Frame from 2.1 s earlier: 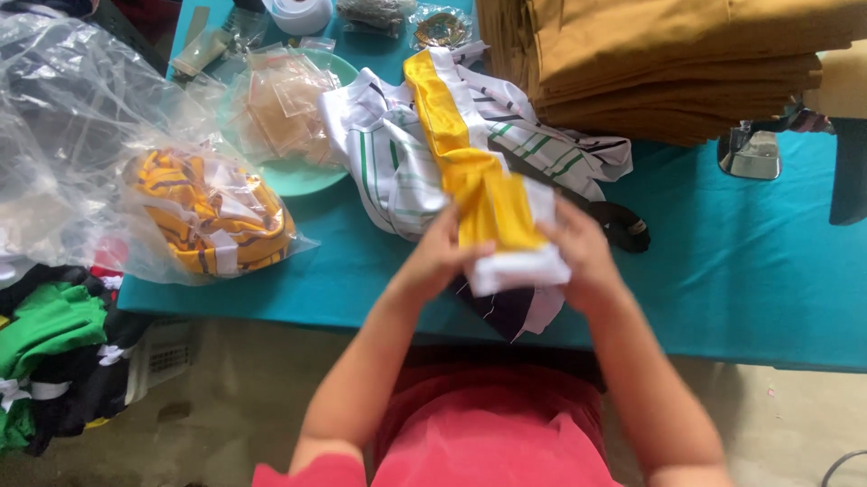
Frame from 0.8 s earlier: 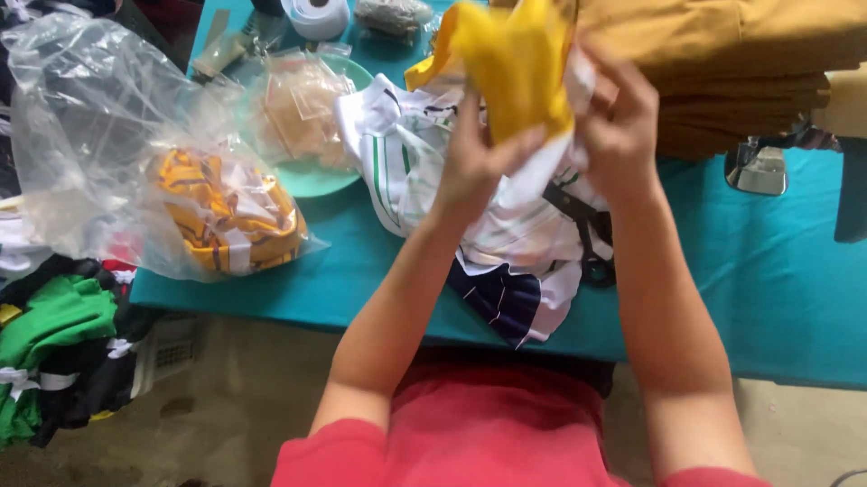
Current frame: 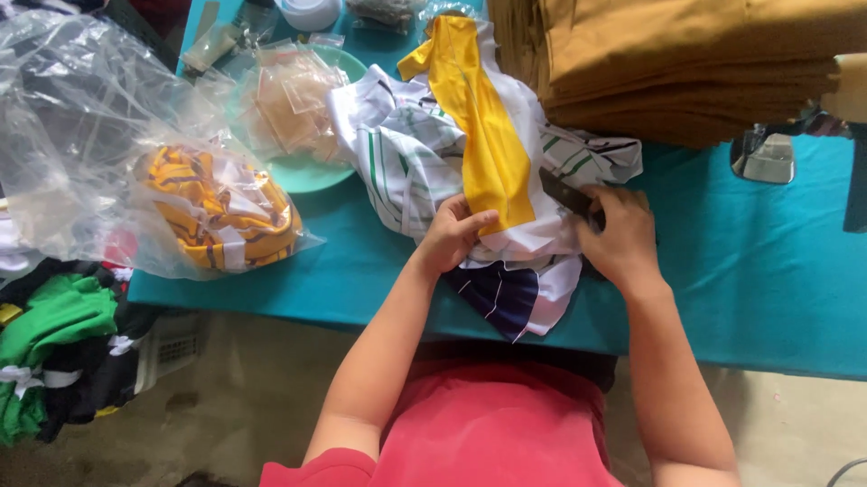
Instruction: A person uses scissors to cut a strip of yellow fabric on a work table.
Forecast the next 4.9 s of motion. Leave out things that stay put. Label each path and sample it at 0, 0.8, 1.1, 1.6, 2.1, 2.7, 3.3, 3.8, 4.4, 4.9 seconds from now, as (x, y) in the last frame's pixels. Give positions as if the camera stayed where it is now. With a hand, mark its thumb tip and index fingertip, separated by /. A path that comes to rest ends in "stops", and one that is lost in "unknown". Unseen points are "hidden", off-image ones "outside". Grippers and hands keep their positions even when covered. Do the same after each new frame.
yellow fabric strip with white edge: (481, 124) (485, 121) (482, 118) (482, 119) (493, 100) (493, 100) (493, 100) (495, 103) (505, 135) (499, 141)
large black scissors: (580, 203) (661, 259) (641, 252) (558, 226) (512, 216) (507, 242) (532, 252) (611, 251) (612, 228) (588, 215)
left hand: (499, 211)/(499, 196) (494, 213)/(499, 197) (496, 209)/(496, 196) (495, 207)/(496, 195) (510, 176)/(506, 140) (468, 172)/(492, 171) (492, 171)/(506, 143) (514, 208)/(517, 159) (517, 251)/(538, 238) (516, 236)/(506, 180)
right hand: (581, 213)/(585, 192) (664, 275)/(669, 272) (608, 270)/(617, 267) (523, 250)/(528, 252) (513, 226)/(500, 234) (538, 284)/(531, 242) (522, 315)/(518, 263) (586, 308)/(582, 262) (572, 281)/(611, 234) (556, 267)/(584, 227)

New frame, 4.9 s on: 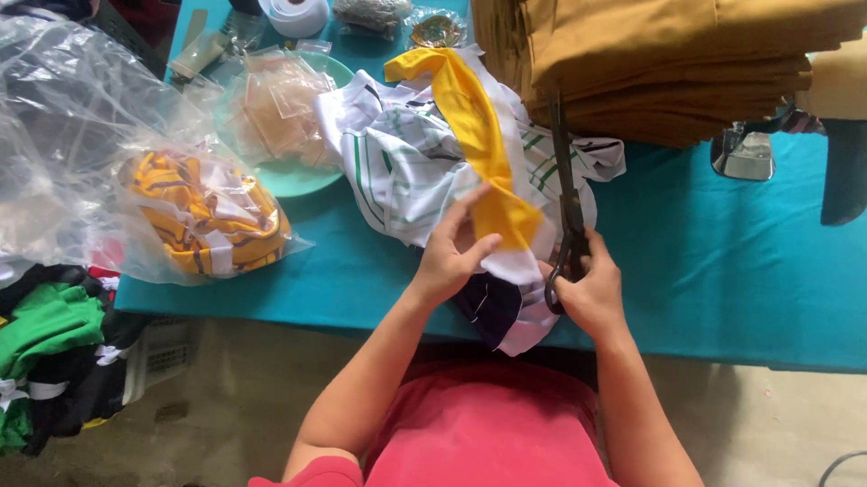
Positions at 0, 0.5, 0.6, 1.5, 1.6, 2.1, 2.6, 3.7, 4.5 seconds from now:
yellow fabric strip with white edge: (481, 142) (485, 151) (480, 155) (453, 189) (454, 157) (437, 145) (420, 133) (440, 137) (443, 146)
large black scissors: (570, 214) (582, 215) (560, 228) (554, 240) (555, 210) (568, 4) (529, 178) (559, 189) (557, 189)
left hand: (500, 236)/(488, 180) (496, 247)/(502, 200) (493, 268)/(502, 215) (470, 279)/(468, 228) (473, 232)/(469, 181) (456, 12)/outside (463, 228)/(435, 176) (484, 233)/(489, 208) (504, 233)/(509, 208)
right hand: (542, 266)/(568, 226) (544, 270)/(573, 224) (529, 279)/(550, 228) (504, 319)/(527, 259) (507, 273)/(530, 222) (538, 53)/outside (492, 219)/(515, 176) (524, 247)/(557, 204) (522, 245)/(557, 202)

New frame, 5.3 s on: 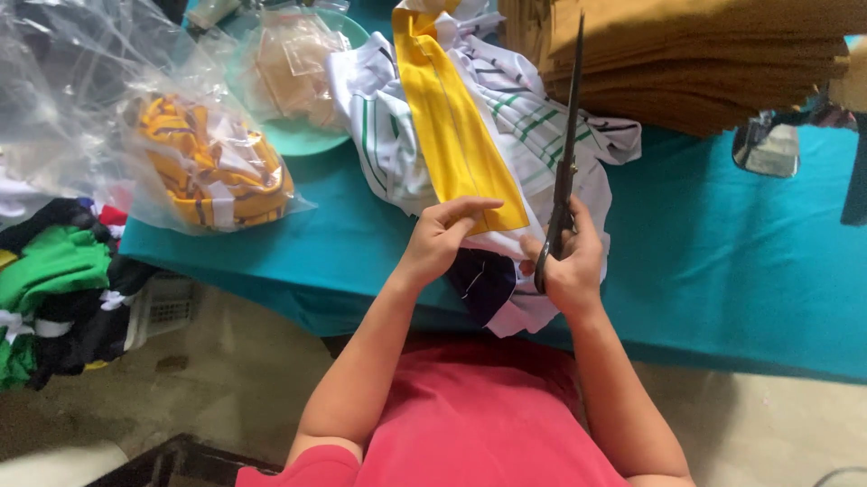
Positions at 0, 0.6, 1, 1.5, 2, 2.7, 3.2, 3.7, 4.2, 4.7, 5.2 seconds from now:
yellow fabric strip with white edge: (447, 119) (449, 127) (449, 132) (452, 130) (428, 20) (486, 57) (484, 60) stops
large black scissors: (564, 183) (573, 193) (592, 204) (600, 199) (603, 197) (596, 208) (541, 297) (521, 289) (513, 266) stops
left hand: (473, 213)/(501, 197) (484, 238)/(493, 222) (484, 238)/(496, 226) (480, 242)/(500, 224) (489, 70)/(502, 34) (503, 151)/(503, 123) (500, 165)/(499, 133) (500, 181)/(503, 138) (502, 193)/(501, 134) (498, 181)/(502, 137) (496, 176)/(497, 137)
right hand: (522, 238)/(558, 192) (527, 246)/(560, 210) (532, 249)/(574, 215) (533, 243)/(578, 209) (549, 245)/(587, 207) (554, 258)/(577, 217) (550, 375)/(535, 321) (513, 351)/(513, 300) (498, 328)/(500, 287) (492, 327)/(497, 292) (496, 341)/(502, 274)

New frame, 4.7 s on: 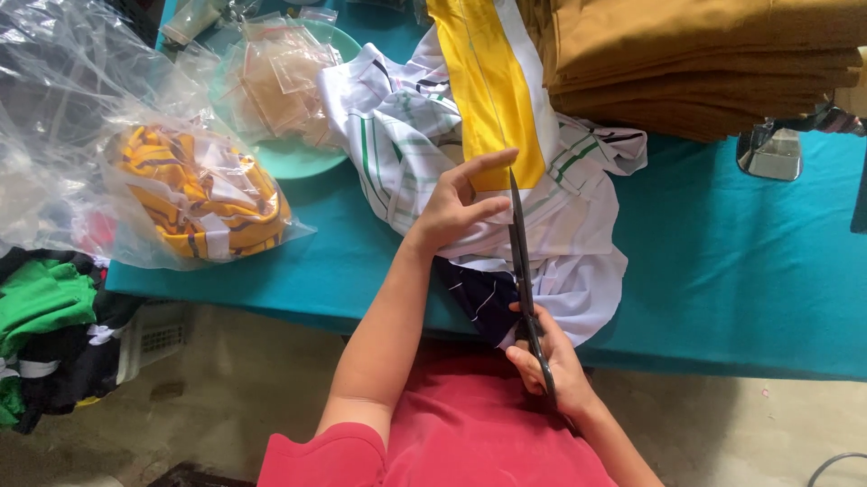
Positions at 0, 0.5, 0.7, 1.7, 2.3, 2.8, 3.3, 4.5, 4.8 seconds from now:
large black scissors: (524, 289) (524, 287) (522, 286) (522, 276) (524, 275) (522, 274) stops
left hand: (511, 202)/(513, 155) (509, 197)/(507, 155) (507, 199)/(506, 152) (516, 215)/(510, 146) (518, 218)/(512, 146) (505, 193)/(508, 148) (514, 213)/(507, 140) (498, 186)/(502, 145) (508, 199)/(504, 145)
right hand: (508, 350)/(510, 310) (517, 368)/(515, 295) (521, 359)/(519, 291) (510, 343)/(512, 288) stops

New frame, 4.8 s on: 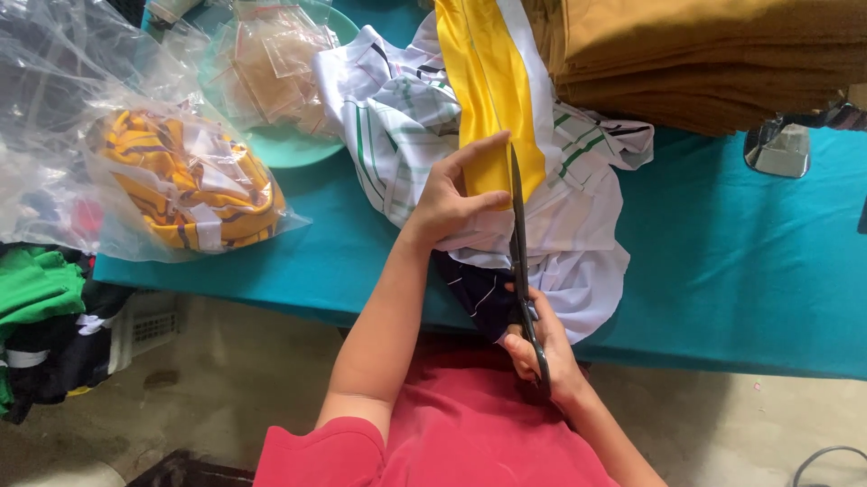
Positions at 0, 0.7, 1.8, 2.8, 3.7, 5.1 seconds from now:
left hand: (511, 194)/(508, 137) (514, 204)/(503, 121) (496, 173)/(502, 136) (514, 210)/(508, 132) (519, 223)/(504, 121) (499, 176)/(502, 136)
right hand: (504, 336)/(507, 287) (503, 338)/(505, 285) (504, 344)/(509, 280) (519, 349)/(521, 271) (514, 344)/(521, 276) (509, 344)/(523, 278)

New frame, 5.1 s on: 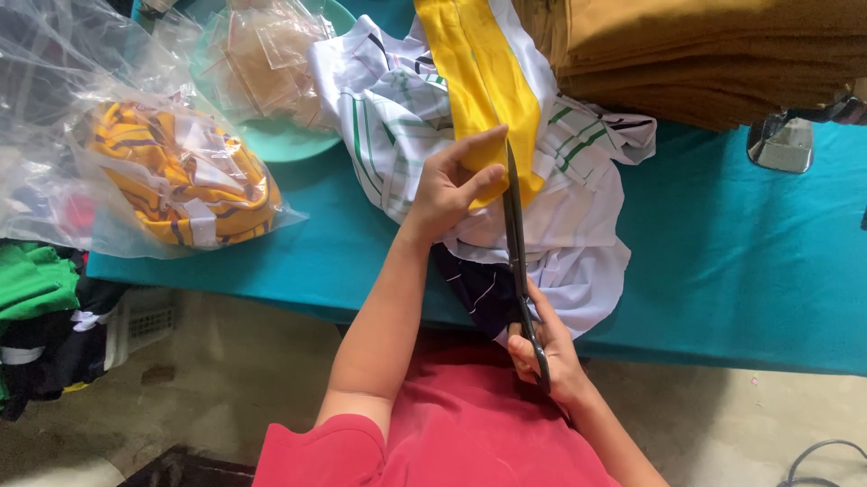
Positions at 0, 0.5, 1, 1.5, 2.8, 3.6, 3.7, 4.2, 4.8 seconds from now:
yellow fabric strip with white edge: (490, 92) (488, 95) (491, 103) (489, 105) (485, 114) stops
left hand: (501, 171)/(505, 131) (507, 181)/(507, 131) (515, 207)/(508, 114) (514, 212)/(506, 114) (508, 205)/(498, 109) (509, 215)/(506, 113) stops

